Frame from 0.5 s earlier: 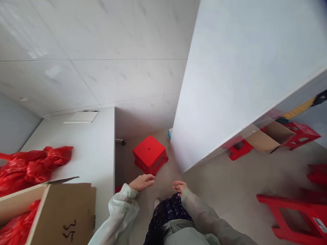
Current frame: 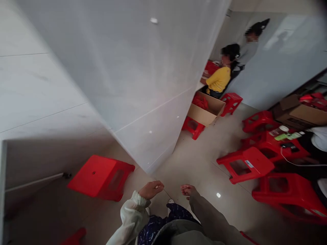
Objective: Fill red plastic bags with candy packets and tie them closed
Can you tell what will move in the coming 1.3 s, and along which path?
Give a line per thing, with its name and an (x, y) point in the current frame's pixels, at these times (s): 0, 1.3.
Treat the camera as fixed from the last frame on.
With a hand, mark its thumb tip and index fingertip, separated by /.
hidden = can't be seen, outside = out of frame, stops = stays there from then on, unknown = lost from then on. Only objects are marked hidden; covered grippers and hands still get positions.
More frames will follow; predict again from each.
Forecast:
left hand: (163, 188)/(164, 189) (201, 96)/(196, 91)
right hand: (181, 191)/(181, 188) (205, 100)/(209, 97)

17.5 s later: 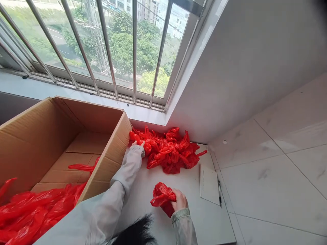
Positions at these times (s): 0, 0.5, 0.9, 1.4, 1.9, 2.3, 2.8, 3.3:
red plastic bag with candy packets: (163, 197) (158, 201) (159, 211) (156, 220) (155, 215) (154, 215) (159, 215) (168, 214)
right hand: (173, 200)/(169, 196) (165, 215)/(161, 200) (164, 220)/(161, 198) (174, 226)/(169, 210) (173, 227)/(173, 208) (177, 210)/(172, 209) (174, 211)/(171, 209) (191, 212)/(193, 215)

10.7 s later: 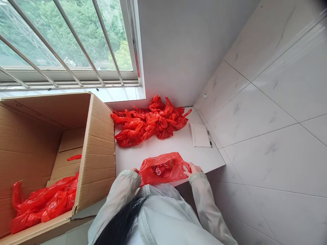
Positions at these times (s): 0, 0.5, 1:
red plastic bag with candy packets: (162, 169) (161, 159) (156, 159)
left hand: (142, 177)/(142, 173) (139, 162)/(139, 154) (136, 165)/(133, 159)
right hand: (186, 171)/(186, 164) (185, 158)/(185, 152) (179, 161)/(177, 153)

